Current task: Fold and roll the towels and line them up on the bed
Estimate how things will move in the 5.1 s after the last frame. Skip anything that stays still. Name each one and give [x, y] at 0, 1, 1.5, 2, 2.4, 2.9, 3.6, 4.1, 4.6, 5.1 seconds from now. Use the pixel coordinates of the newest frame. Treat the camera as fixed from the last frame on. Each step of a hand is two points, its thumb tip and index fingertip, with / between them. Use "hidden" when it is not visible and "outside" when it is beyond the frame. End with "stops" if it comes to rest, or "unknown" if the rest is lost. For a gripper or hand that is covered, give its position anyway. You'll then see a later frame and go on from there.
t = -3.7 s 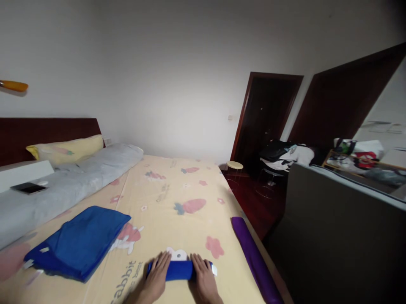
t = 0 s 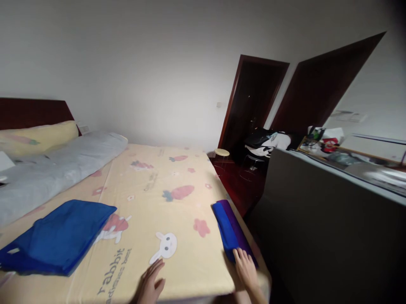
lighter teal-blue towel: [65, 235] [64, 232] [63, 230] [91, 220] [165, 256] [185, 260] [187, 262] [166, 252] [164, 233] [166, 217]

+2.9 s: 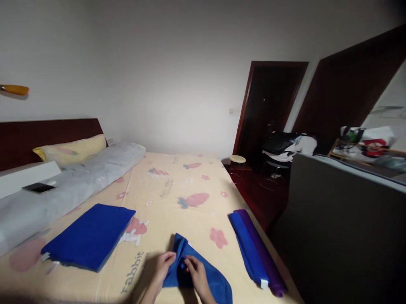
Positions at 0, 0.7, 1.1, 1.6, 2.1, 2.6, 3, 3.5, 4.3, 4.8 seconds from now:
lighter teal-blue towel: [202, 270] [203, 272] [182, 259] [180, 240] [181, 224] [181, 223] [181, 228] [177, 246] [177, 251] [179, 244]
left hand: [177, 254]/[176, 255] [183, 257]/[181, 255] [137, 224]/[134, 222] [124, 211]/[122, 209] unknown
right hand: [186, 260]/[183, 261] [182, 273]/[184, 268] [229, 237]/[229, 239] [241, 219]/[237, 215] [230, 231]/[232, 225] [236, 240]/[234, 238] [243, 247]/[241, 248] [253, 273]/[250, 274] [184, 244]/[183, 233] [223, 234]/[226, 225]

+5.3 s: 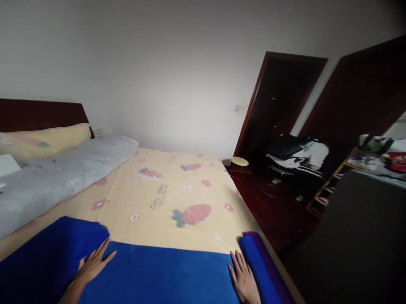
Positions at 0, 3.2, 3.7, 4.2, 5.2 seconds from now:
lighter teal-blue towel: [168, 279] [169, 285] [168, 286] [183, 279] [179, 283]
left hand: [112, 252]/[110, 239] [176, 250]/[180, 245] [179, 247]/[176, 241] [175, 219]/[174, 216] [128, 218]/[121, 215]

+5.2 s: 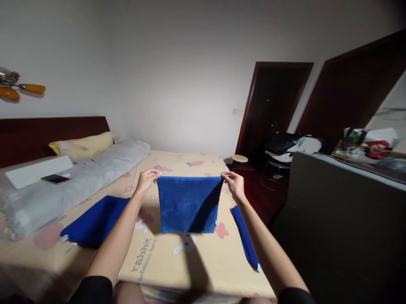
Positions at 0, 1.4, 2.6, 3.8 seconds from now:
lighter teal-blue towel: [189, 203] [187, 201] [191, 237] [192, 238]
right hand: [220, 173]/[221, 175] [213, 172]/[214, 177] [218, 264]/[216, 259] [203, 258]/[205, 244]

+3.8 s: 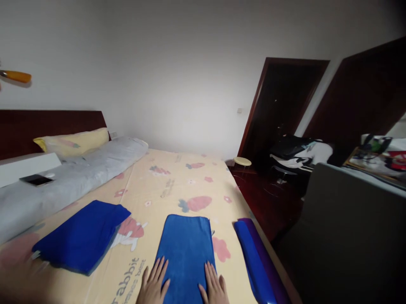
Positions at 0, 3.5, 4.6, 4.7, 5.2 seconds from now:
left hand: [168, 278]/[169, 260] [149, 271]/[152, 275] [172, 291]/[180, 273] [162, 290]/[168, 271] [145, 284]/[161, 269]
right hand: [198, 282]/[202, 263] [218, 279]/[213, 278] [185, 294]/[184, 276] [195, 297]/[195, 277] [212, 286]/[207, 278]

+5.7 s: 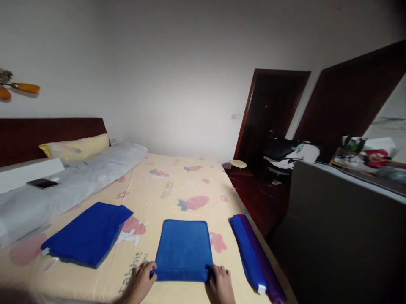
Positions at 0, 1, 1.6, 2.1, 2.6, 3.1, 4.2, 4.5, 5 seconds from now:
left hand: [151, 273]/[156, 270] [163, 279]/[167, 256] [155, 279]/[165, 259] [151, 278]/[161, 273] [158, 272]/[167, 259] [166, 278]/[169, 256] [173, 285]/[183, 259] [167, 277]/[167, 251] [162, 277]/[171, 259]
right hand: [214, 276]/[209, 271] [200, 278]/[203, 258] [209, 279]/[204, 261] [211, 276]/[205, 276] [205, 272]/[199, 259] [198, 279]/[200, 259] [189, 284]/[184, 261] [195, 274]/[201, 252] [204, 278]/[196, 263]

